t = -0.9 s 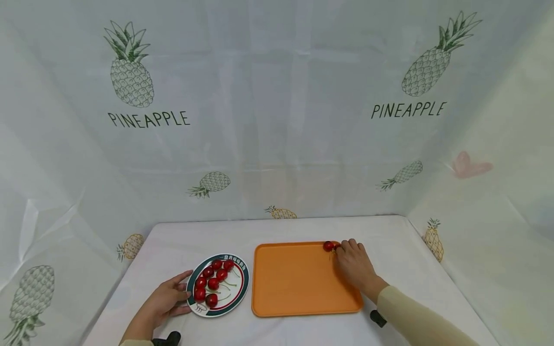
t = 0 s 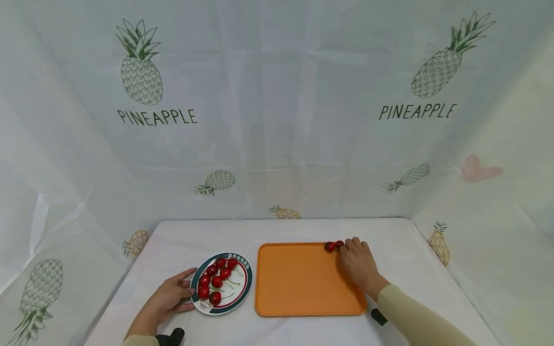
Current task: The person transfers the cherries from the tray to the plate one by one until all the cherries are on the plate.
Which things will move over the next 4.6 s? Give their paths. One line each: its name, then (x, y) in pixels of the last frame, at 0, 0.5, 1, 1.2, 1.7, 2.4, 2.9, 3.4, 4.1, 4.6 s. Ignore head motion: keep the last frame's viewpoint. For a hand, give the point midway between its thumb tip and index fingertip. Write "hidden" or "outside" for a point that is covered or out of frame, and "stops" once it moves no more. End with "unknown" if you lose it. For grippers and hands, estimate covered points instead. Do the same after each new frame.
red cherry: (330, 247) (330, 247) (330, 247) (330, 247) (327, 248) (324, 249) (296, 255) (249, 271) (228, 288) (227, 290)
right hand: (350, 260) (349, 253) (349, 252) (350, 252) (347, 252) (345, 254) (313, 259) (263, 273) (242, 292) (237, 294)

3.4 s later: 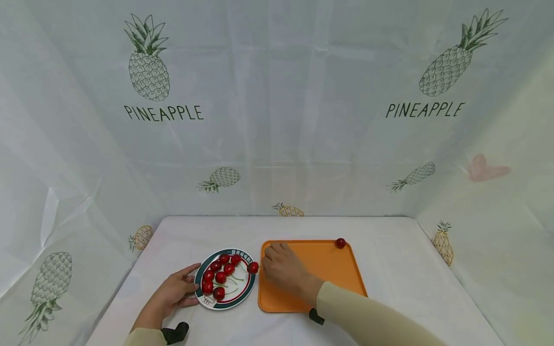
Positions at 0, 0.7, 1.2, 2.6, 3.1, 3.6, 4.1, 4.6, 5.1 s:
red cherry: (253, 267) (231, 284) stops
dark red cherry: (340, 243) (340, 243) (340, 243) (340, 243) (332, 244) (335, 244) (335, 244) (334, 244) (313, 241)
right hand: (267, 269) (246, 288) (240, 290) (342, 265) (353, 261) (350, 257) (353, 258) (354, 257) (335, 252)

